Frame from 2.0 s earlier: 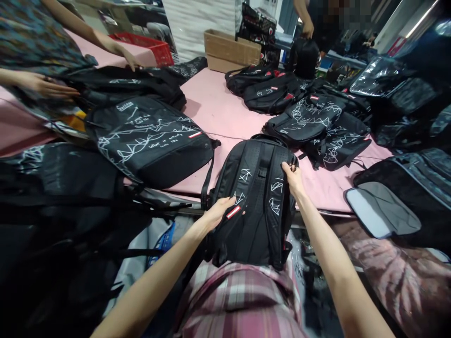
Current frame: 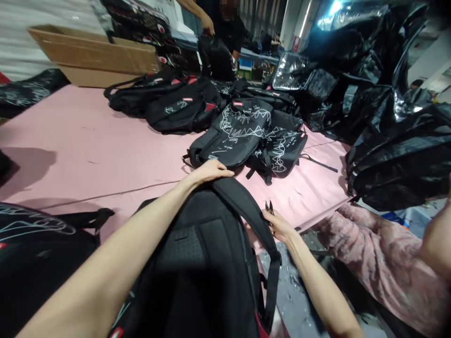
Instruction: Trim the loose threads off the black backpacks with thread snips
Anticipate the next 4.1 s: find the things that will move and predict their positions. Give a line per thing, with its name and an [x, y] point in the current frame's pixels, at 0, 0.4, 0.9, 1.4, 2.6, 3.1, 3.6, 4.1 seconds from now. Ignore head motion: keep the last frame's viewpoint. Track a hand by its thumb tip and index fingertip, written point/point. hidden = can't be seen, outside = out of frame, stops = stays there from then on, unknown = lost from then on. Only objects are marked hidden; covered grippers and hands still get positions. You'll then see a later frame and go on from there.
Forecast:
black backpack with white scribble print: [201, 263] [200, 280] [194, 317] [191, 304] outside outside outside [189, 328]
small black thread snips: [270, 209] [272, 211] [278, 221] [271, 231] [205, 228] [201, 321] [227, 286] [218, 274]
left hand: [234, 175]/[222, 180] [230, 174]/[225, 176] [114, 285]/[104, 256] unknown
right hand: [262, 209]/[256, 218] [261, 214]/[256, 217] [264, 221]/[261, 225] [256, 238]/[254, 237] [205, 232]/[195, 230] [214, 293]/[205, 301] [223, 277]/[210, 284] [220, 266]/[208, 274]

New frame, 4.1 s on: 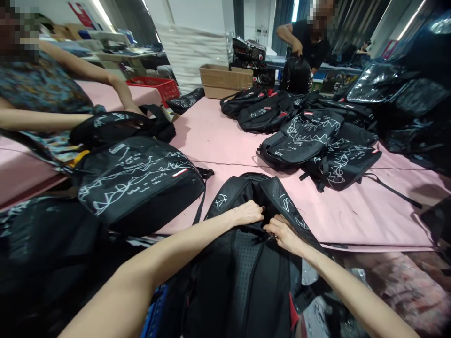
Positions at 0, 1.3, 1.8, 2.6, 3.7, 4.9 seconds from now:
black backpack with white scribble print: [247, 258] [241, 263] [244, 272] [239, 278] [245, 279] [241, 260]
small black thread snips: [271, 236] hidden [270, 231] [258, 262] hidden [277, 246]
left hand: [261, 220]/[258, 223] [247, 210]/[249, 206] [230, 248]/[239, 246] [224, 292]/[240, 279] [252, 238]/[250, 244] [221, 304]/[218, 327]
right hand: [273, 231]/[264, 233] [256, 209]/[256, 208] [271, 233]/[270, 231] [259, 264]/[257, 259] [268, 233]/[268, 229] [282, 244]/[276, 238]

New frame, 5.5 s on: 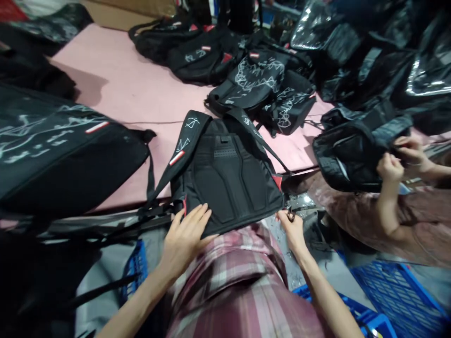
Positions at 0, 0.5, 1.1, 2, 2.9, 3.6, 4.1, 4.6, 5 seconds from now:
black backpack with white scribble print: [229, 177] [242, 166] [239, 167] [239, 168] [235, 167] [237, 170] [241, 171] [240, 176] [235, 175]
small black thread snips: [290, 215] [298, 196] [298, 195] [289, 201] [280, 205] [293, 198] [242, 238] [295, 197] [290, 200]
left hand: [214, 231]/[214, 212] [238, 214]/[236, 200] [263, 204]/[263, 194] [265, 201]/[263, 193] [276, 192]/[277, 195] [231, 226]/[233, 206] [226, 231]/[227, 220] [223, 197]/[219, 192] [231, 208]/[225, 208]
right hand: [279, 212]/[275, 219] [290, 193]/[293, 190] [291, 195]/[290, 193] [292, 197]/[286, 194] [286, 200]/[279, 196] [293, 198]/[291, 197] [246, 238]/[236, 231] [287, 197]/[286, 195] [284, 201]/[283, 199]

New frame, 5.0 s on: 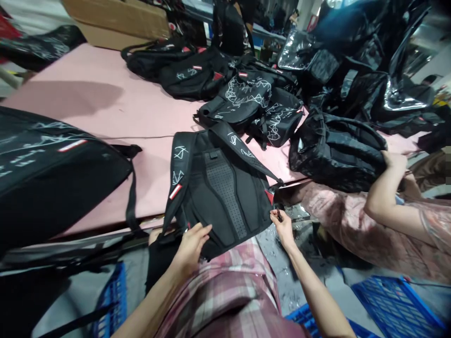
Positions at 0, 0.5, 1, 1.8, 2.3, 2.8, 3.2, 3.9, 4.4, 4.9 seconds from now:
small black thread snips: [278, 214] [276, 214] [247, 208] [202, 189] [189, 192] [188, 192] [195, 193] [191, 193] [223, 188] [261, 176]
left hand: [215, 226]/[208, 227] [197, 220]/[197, 210] [176, 201]/[179, 187] [178, 197]/[184, 187] [182, 196]/[186, 194] [181, 200]/[184, 192] [185, 197]/[189, 192] [181, 194]/[185, 200] [159, 183]/[158, 170] unknown
right hand: [273, 216]/[272, 213] [271, 216]/[271, 214] [244, 208]/[248, 198] [206, 189]/[206, 188] [196, 192]/[197, 195] [196, 189]/[198, 191] [201, 190]/[202, 190] [196, 190]/[200, 193] [221, 192]/[224, 183] [258, 176]/[255, 172]

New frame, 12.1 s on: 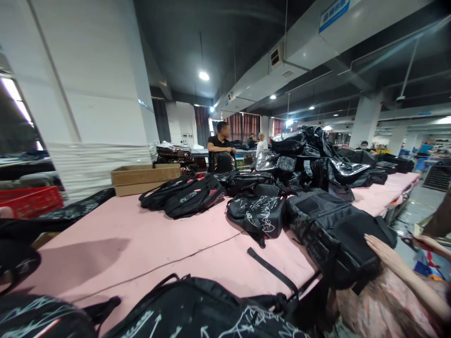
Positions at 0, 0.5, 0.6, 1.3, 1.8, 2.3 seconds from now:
black backpack with white scribble print: hidden outside outside [188, 326] stops

